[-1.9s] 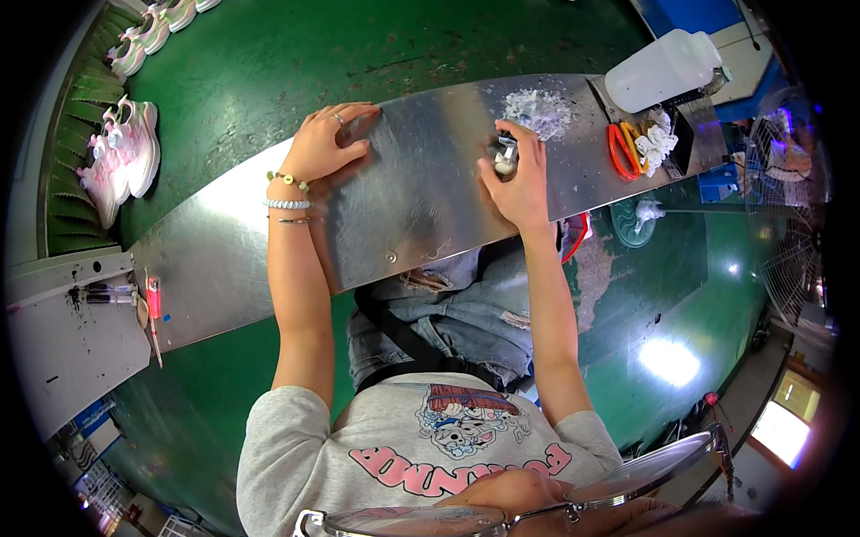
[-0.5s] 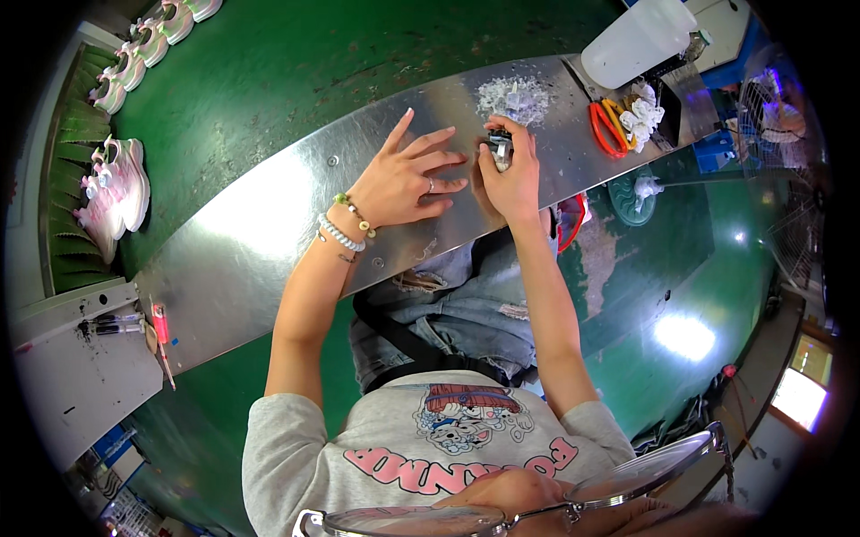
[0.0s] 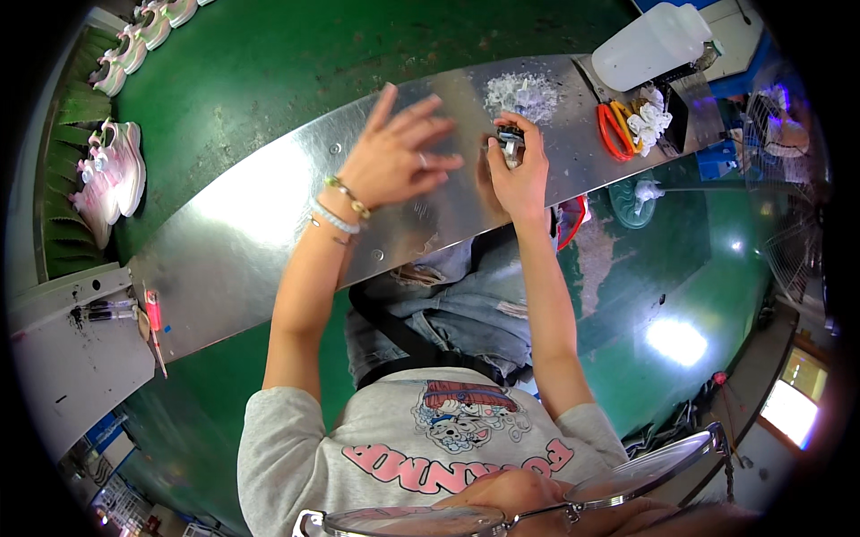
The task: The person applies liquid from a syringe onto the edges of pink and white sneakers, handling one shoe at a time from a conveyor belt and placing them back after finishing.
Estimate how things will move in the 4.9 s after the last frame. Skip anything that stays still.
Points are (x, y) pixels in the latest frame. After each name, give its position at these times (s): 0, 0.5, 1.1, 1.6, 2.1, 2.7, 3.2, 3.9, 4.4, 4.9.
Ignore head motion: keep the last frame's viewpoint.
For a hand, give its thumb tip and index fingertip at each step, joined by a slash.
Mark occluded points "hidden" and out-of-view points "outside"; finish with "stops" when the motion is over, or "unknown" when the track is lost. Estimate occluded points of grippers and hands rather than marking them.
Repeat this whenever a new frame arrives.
left hand: (443, 182)/(458, 171) (418, 153)/(425, 131) (480, 250)/(498, 221) (459, 251)/(471, 199) (438, 173)/(433, 135) (432, 202)/(451, 181) (429, 175)/(439, 167) (431, 190)/(443, 179) stops

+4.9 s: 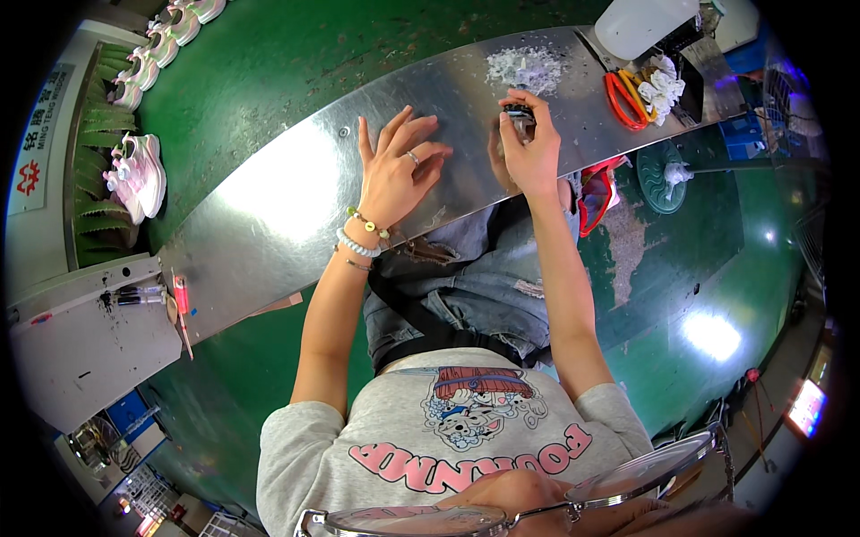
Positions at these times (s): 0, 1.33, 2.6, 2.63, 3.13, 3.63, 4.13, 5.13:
left hand: (437, 166)/(446, 153) (441, 136)/(435, 112) (454, 170)/(466, 143) (455, 168)/(466, 139) (476, 169)/(477, 116) (485, 179)/(484, 132) (497, 154)/(482, 112) (482, 145)/(472, 98)

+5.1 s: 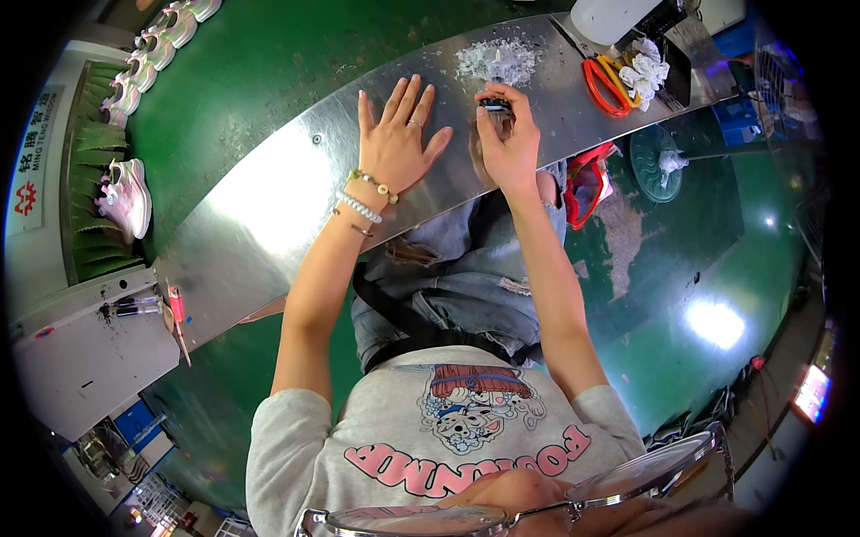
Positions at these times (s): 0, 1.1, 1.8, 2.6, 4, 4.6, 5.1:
small lighter with black top: (497, 110) (505, 113) (502, 111) (509, 109) (550, 113) (556, 115) (558, 115)
left hand: (456, 145)/(444, 99) (392, 253)/(404, 218) (412, 233)/(386, 165) (481, 245)/(486, 181) (488, 219)/(490, 160) (460, 216)/(474, 175) (483, 236)/(495, 191)
right hand: (484, 111)/(493, 89) (490, 111)/(500, 91) (490, 110)/(499, 90) (497, 105)/(507, 86) (539, 113)/(543, 97) (544, 114)/(548, 96) (546, 115)/(552, 99)

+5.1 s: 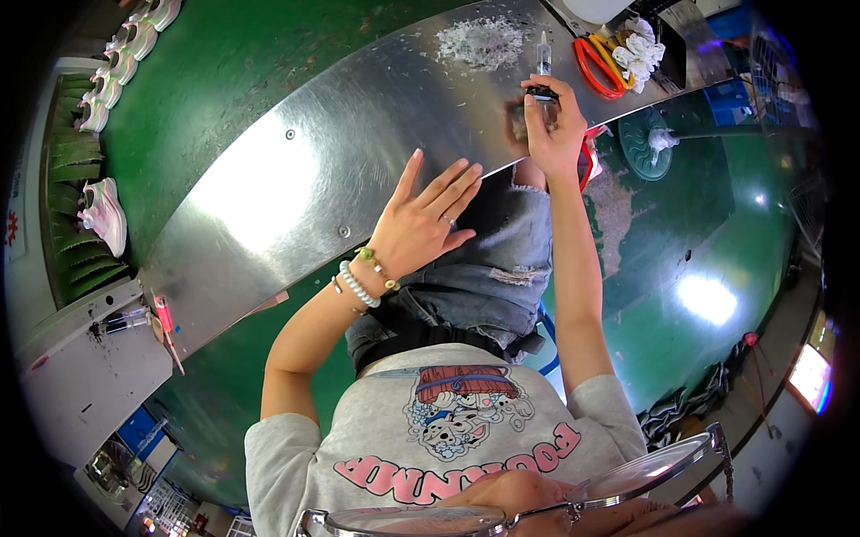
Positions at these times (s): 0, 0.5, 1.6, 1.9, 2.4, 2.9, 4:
left hand: (465, 230)/(476, 182) (401, 225)/(430, 192) (479, 170)/(497, 135) (468, 174)/(489, 143) (485, 161)/(495, 134) (463, 177)/(479, 132) (487, 161)/(487, 122)

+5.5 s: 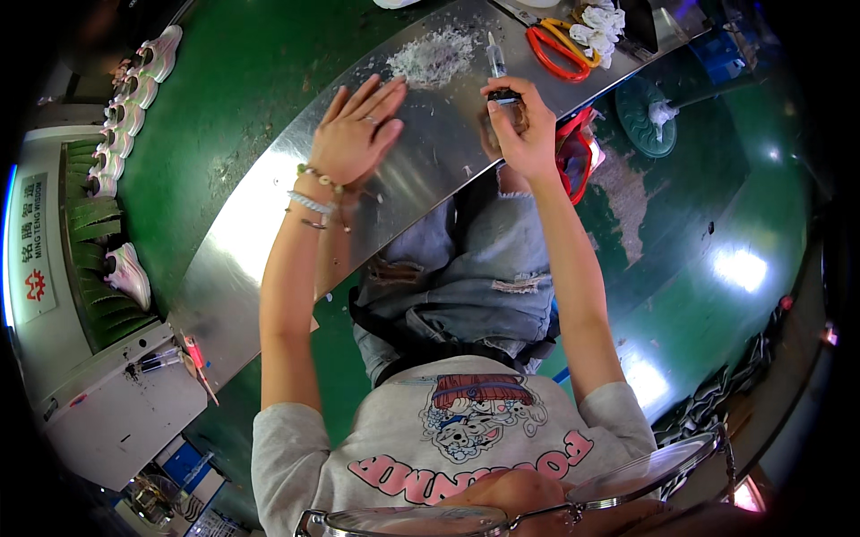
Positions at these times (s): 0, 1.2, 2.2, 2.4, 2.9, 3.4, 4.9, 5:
left hand: (400, 126)/(401, 87) (377, 70)/(358, 52) (375, 84)/(364, 48) (381, 85)/(376, 68) (383, 89)/(380, 84) (385, 87)/(381, 84) (361, 70)/(355, 65) (345, 68)/(340, 63)

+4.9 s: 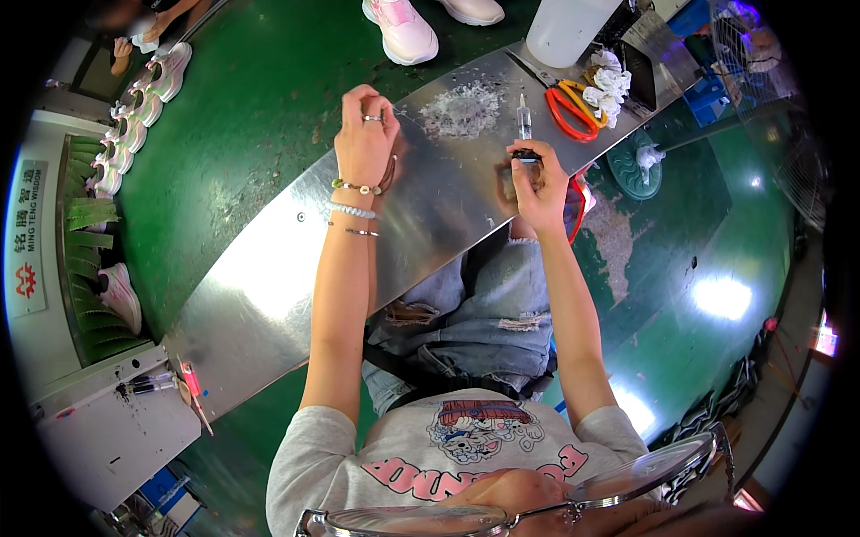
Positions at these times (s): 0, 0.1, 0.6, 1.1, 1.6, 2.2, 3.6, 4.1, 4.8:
left hand: (389, 114)/(386, 108) (375, 110)/(371, 104) (391, 122)/(390, 116) (392, 124)/(387, 119) (390, 123)/(388, 114) (389, 121)/(387, 115) (390, 123)/(392, 116) (386, 132)/(388, 125) (391, 135)/(392, 126)

